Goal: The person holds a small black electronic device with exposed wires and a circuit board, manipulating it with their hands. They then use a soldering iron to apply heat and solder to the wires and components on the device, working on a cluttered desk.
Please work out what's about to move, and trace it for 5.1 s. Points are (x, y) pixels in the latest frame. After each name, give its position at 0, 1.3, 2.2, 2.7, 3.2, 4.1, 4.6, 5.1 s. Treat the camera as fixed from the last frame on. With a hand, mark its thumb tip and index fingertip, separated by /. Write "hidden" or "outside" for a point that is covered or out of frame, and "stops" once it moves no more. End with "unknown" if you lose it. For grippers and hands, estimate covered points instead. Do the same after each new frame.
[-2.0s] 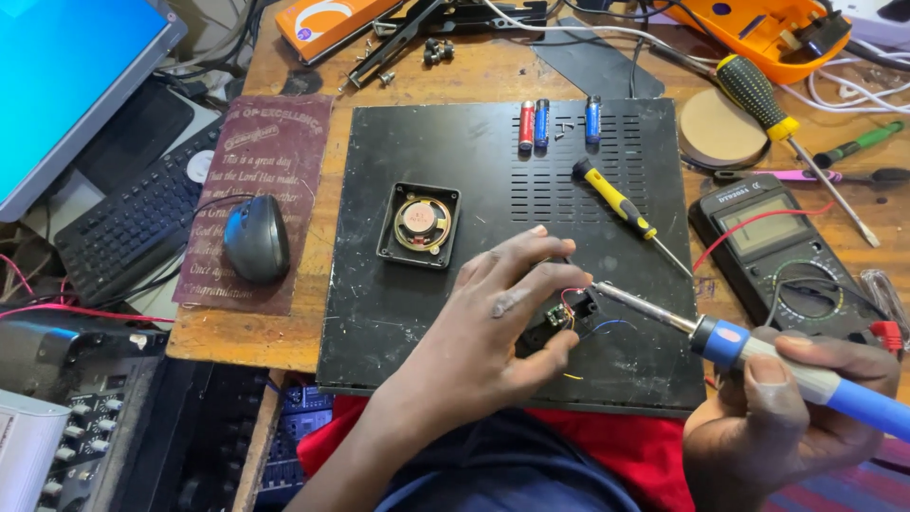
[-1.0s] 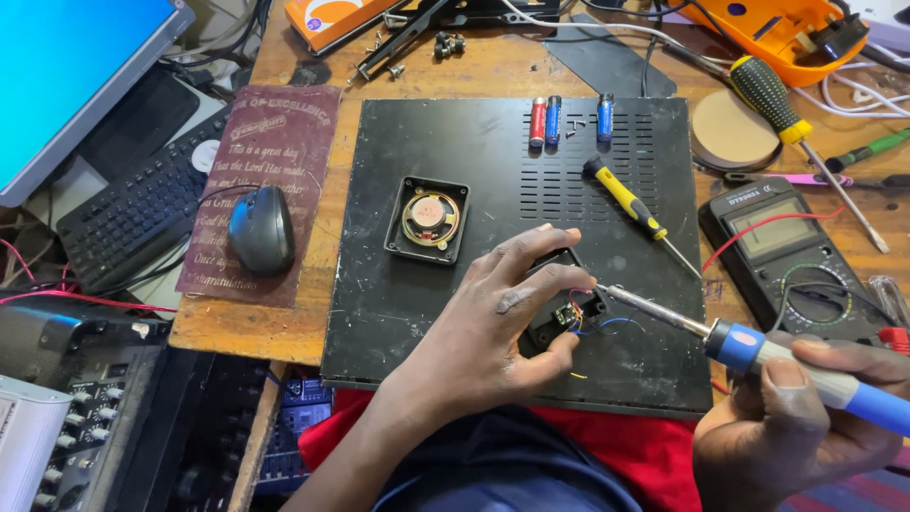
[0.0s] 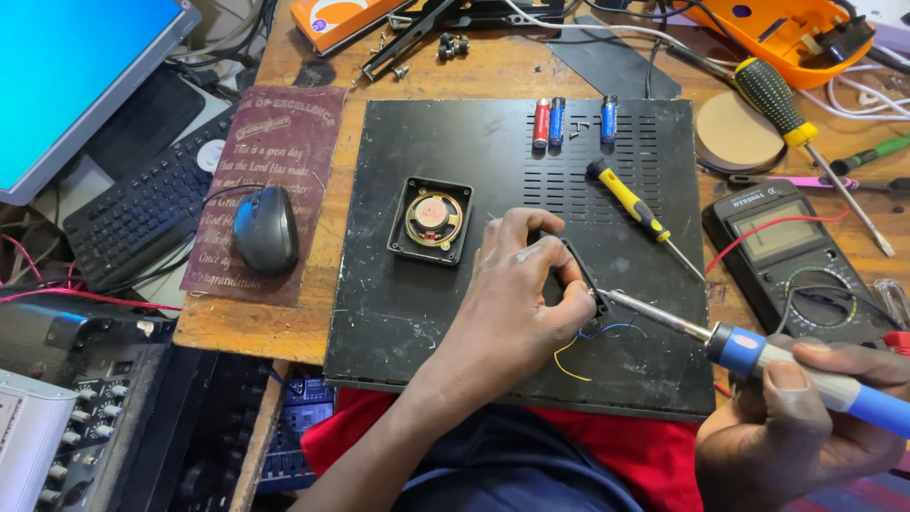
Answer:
blue and grey soldering iron: (765, 358) (749, 361) (748, 360) (766, 363) (749, 359) (783, 366) (793, 370) (810, 374)
right hand: (788, 370)/(815, 371) (750, 367)/(789, 371) (750, 364)/(787, 368) (782, 373)/(826, 382) (750, 365)/(789, 366) (811, 367)/(832, 376) (819, 357)/(848, 409) (854, 373)/(858, 382)

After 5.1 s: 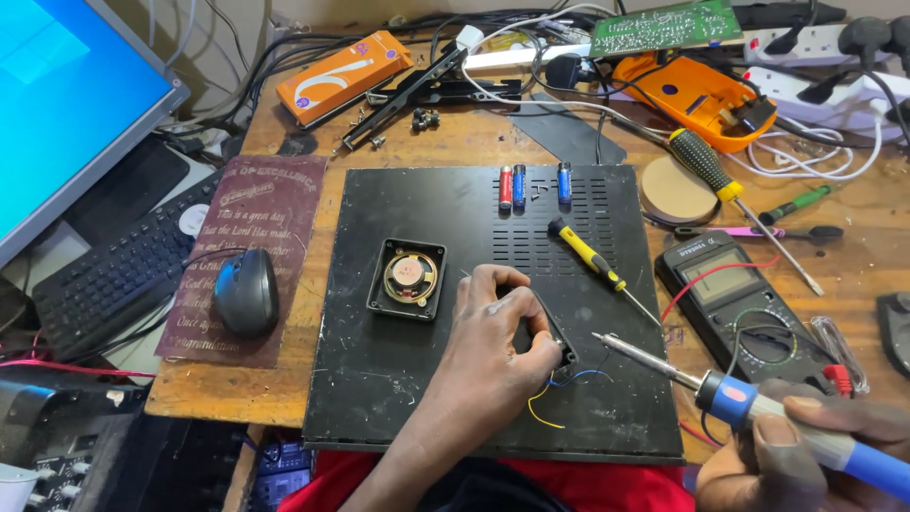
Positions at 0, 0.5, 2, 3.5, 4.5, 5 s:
blue and grey soldering iron: (755, 411) (791, 394) (643, 329) (602, 301) (591, 309) (589, 328)
small black device casing with wires and circuit board: (537, 338) hidden (526, 339) (519, 361) (526, 361) (520, 366)
left hand: (544, 339)/(541, 348) (562, 368)/(568, 348) (526, 370)/(537, 286) (495, 407)/(509, 309) (532, 363)/(518, 368) (505, 356)/(511, 356)
right hand: (790, 408)/(795, 417) (838, 416)/(814, 435) (600, 377)/(636, 341) (559, 352)/(602, 301) (563, 359)/(589, 311) (548, 388)/(585, 338)

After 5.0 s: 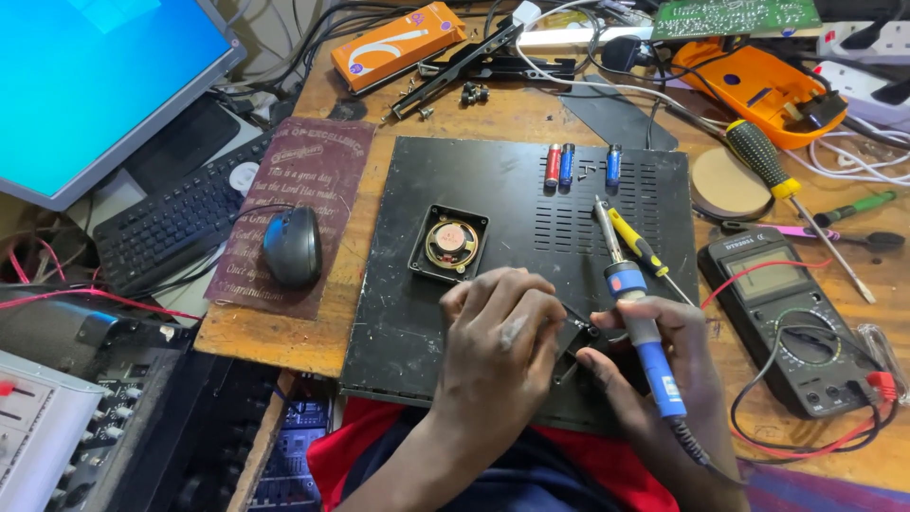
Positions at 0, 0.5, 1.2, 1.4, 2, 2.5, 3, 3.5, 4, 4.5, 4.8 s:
blue and grey soldering iron: (636, 306) (670, 307) (720, 371) (728, 384) (722, 390) (721, 389) (719, 389) (718, 388) (719, 385) (731, 384) (732, 383)
small black device casing with wires and circuit board: (563, 336) (558, 327) (550, 322) stops
left hand: (549, 325)/(557, 323) (561, 320)/(563, 332) (538, 321)/(542, 325) stops
right hand: (588, 361)/(632, 314) (629, 346)/(673, 308) (722, 383)/(739, 367) (731, 393)/(748, 385) (724, 397)/(744, 391) (722, 397)/(741, 390) (718, 396)/(738, 389) (719, 394)/(740, 390) (715, 396)/(736, 386) (734, 393)/(755, 386) (730, 390)/(748, 383)

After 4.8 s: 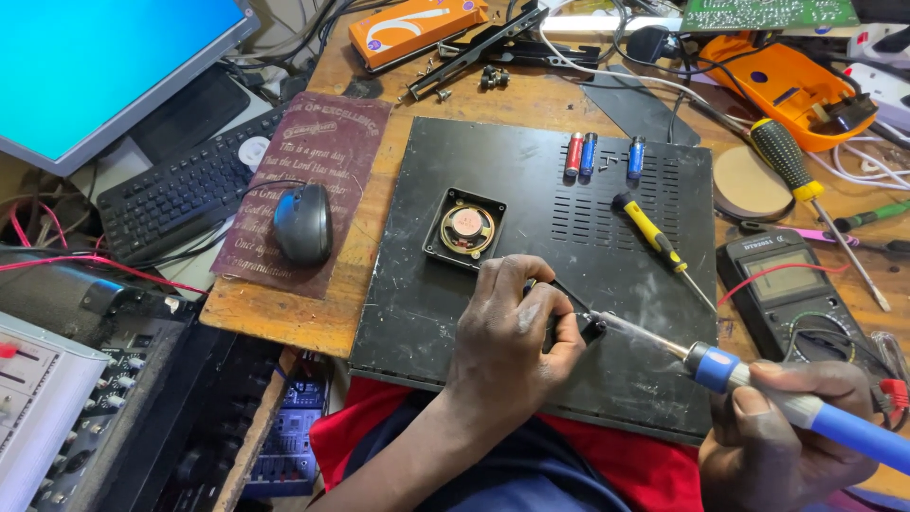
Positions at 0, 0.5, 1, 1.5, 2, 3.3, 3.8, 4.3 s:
blue and grey soldering iron: (752, 385) (755, 384) (779, 381) (784, 379) (776, 381) (779, 383) (693, 330) (642, 296)
left hand: (560, 309)/(557, 313) (561, 308)/(556, 311) (564, 309)/(559, 312) (561, 311)/(558, 313) (563, 310)/(558, 313) (557, 361)/(571, 260) (550, 367)/(532, 231) (520, 317)/(532, 272)
right hand: (751, 392)/(768, 386) (759, 394)/(778, 389) (786, 396)/(806, 391) (787, 392)/(804, 385) (778, 394)/(789, 388) (779, 395)/(796, 384) (666, 363)/(692, 331) (590, 372)/(634, 295)

